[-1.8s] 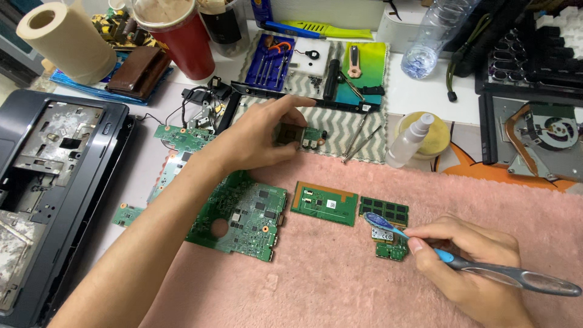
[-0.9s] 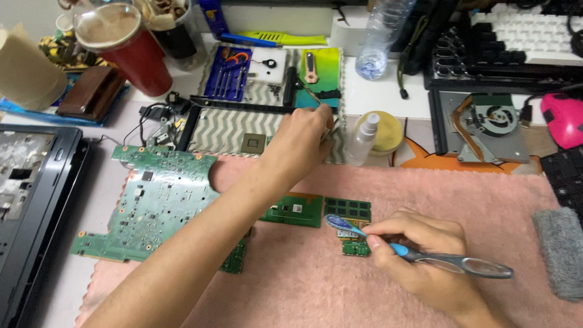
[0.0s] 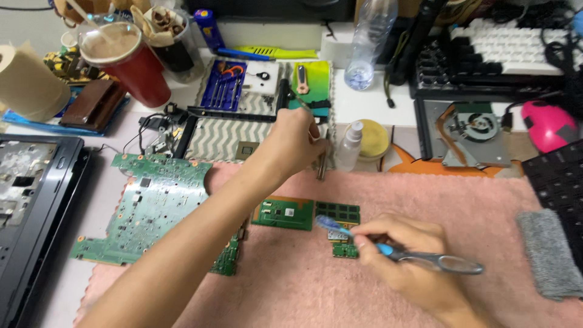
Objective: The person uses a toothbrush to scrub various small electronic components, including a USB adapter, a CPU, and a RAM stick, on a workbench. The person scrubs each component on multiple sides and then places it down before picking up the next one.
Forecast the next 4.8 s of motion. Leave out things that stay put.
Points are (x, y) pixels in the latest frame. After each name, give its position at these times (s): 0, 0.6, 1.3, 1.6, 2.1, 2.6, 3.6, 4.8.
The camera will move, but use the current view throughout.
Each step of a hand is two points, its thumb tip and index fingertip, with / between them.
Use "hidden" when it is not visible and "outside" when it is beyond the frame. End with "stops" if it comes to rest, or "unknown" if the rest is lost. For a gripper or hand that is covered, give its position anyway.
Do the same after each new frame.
blue and grey toothbrush: (399, 254) (432, 228) (437, 229) (437, 234) (412, 265) (405, 255) (414, 272) (402, 272)
L-shaped green USB port board: (344, 250) (344, 250) (346, 241) (335, 216) (331, 240) (327, 241) stops
left hand: (321, 143)/(311, 143) (344, 270)/(317, 235) (341, 252)/(334, 236) (317, 219)/(321, 202) (316, 227)/(341, 210) (312, 247)/(337, 214) (311, 244)/(330, 211) (314, 252)/(330, 218)
right hand: (360, 239)/(353, 236) (392, 203)/(387, 203) (396, 204)/(391, 203) (398, 208)/(391, 205) (364, 244)/(366, 228) (376, 241)/(372, 221) (386, 263)/(379, 250) (371, 267)/(359, 263)

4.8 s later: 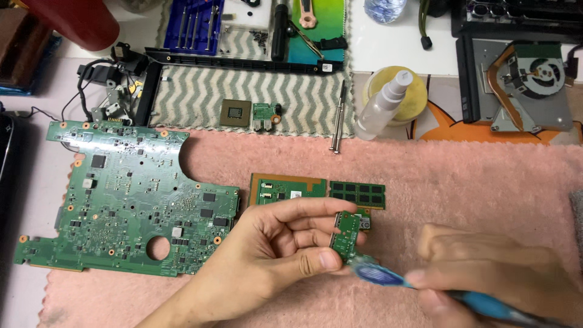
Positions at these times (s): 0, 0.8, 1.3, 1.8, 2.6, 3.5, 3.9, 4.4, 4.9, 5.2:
blue and grey toothbrush: (469, 299) (460, 297) (485, 292) (499, 292) (501, 293) (489, 282) (506, 282) (499, 281) stops
L-shaped green USB port board: (346, 239) (366, 262) (371, 274) (369, 278) (367, 275) (361, 260) (358, 252) (352, 243) stops
left hand: (338, 263)/(355, 209) (346, 272)/(369, 220) (355, 276)/(379, 232) (354, 282)/(377, 239) (349, 279)/(375, 237) (344, 270)/(365, 221) (341, 265)/(360, 215) (335, 257)/(352, 204) (337, 261)/(354, 207) (336, 262)/(354, 208)
right hand: (419, 285)/(402, 279) (404, 272)/(391, 263) (422, 263)/(414, 259) (433, 272)/(416, 272) (446, 279)/(426, 274) (445, 269)/(433, 255) (471, 275)/(454, 260) (479, 280)/(454, 271) stops

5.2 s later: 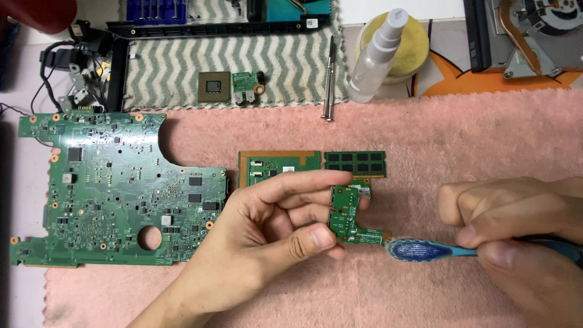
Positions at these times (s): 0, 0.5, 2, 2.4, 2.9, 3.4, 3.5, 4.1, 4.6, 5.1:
blue and grey toothbrush: (515, 245) (519, 246) (499, 188) (490, 193) (485, 196) (482, 199) (482, 201) (475, 208) (471, 212) (463, 222)
left hand: (330, 238)/(347, 178) (330, 237)/(348, 180) (337, 238)/(354, 176) (337, 235)/(352, 170) (338, 237)/(353, 170) (339, 242)/(353, 176) (340, 240)/(354, 175) (339, 244)/(353, 178) (341, 247)/(351, 188) (343, 250)/(346, 206)
right hand: (488, 246)/(460, 239) (483, 242)/(461, 240) (451, 170)/(438, 146) (438, 182)/(427, 160) (433, 185)/(421, 162) (429, 188)/(417, 166) (428, 190)/(414, 170) (419, 196)/(410, 181) (411, 202)/(403, 187) (404, 217)/(396, 200)

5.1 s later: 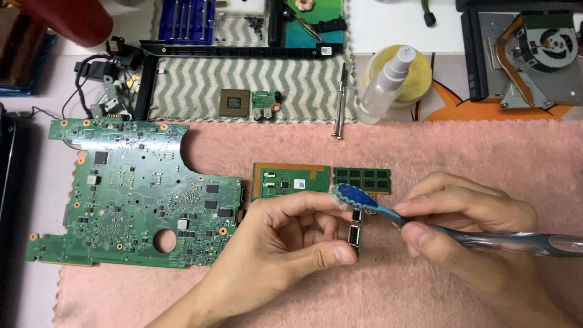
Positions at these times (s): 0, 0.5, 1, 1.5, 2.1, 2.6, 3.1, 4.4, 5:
blue and grey toothbrush: (460, 237) (456, 238) (456, 244) (456, 248) (466, 253) (450, 262) (473, 239) (428, 255) (434, 255)
L-shaped green USB port board: (355, 231) (356, 228) (352, 227) (350, 226) (350, 224) (350, 219) (366, 234) (375, 270) (375, 277)
left hand: (350, 258)/(353, 217) (351, 253)/(355, 218) (350, 250)/(356, 217) (348, 245)/(351, 226) (343, 241)/(353, 203) (344, 239)/(359, 196) (356, 264)/(361, 209) (360, 268)/(368, 254) (363, 268)/(391, 262)
right hand: (406, 231)/(399, 214) (404, 230)/(395, 213) (401, 231)/(397, 222) (396, 231)/(388, 223) (417, 240)/(407, 225) (398, 250)/(383, 239) (441, 217)/(435, 205) (390, 256)/(372, 239) (392, 257)/(376, 242)

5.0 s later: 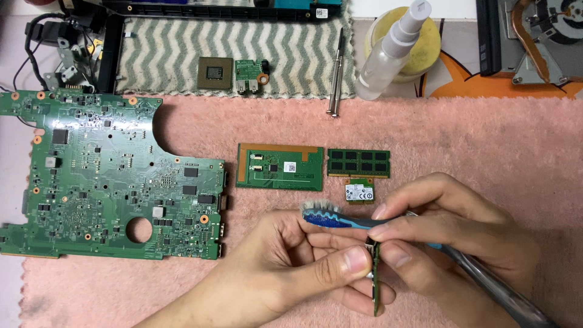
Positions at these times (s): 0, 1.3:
left hand: (364, 264)/(393, 255) (358, 268)/(361, 231)

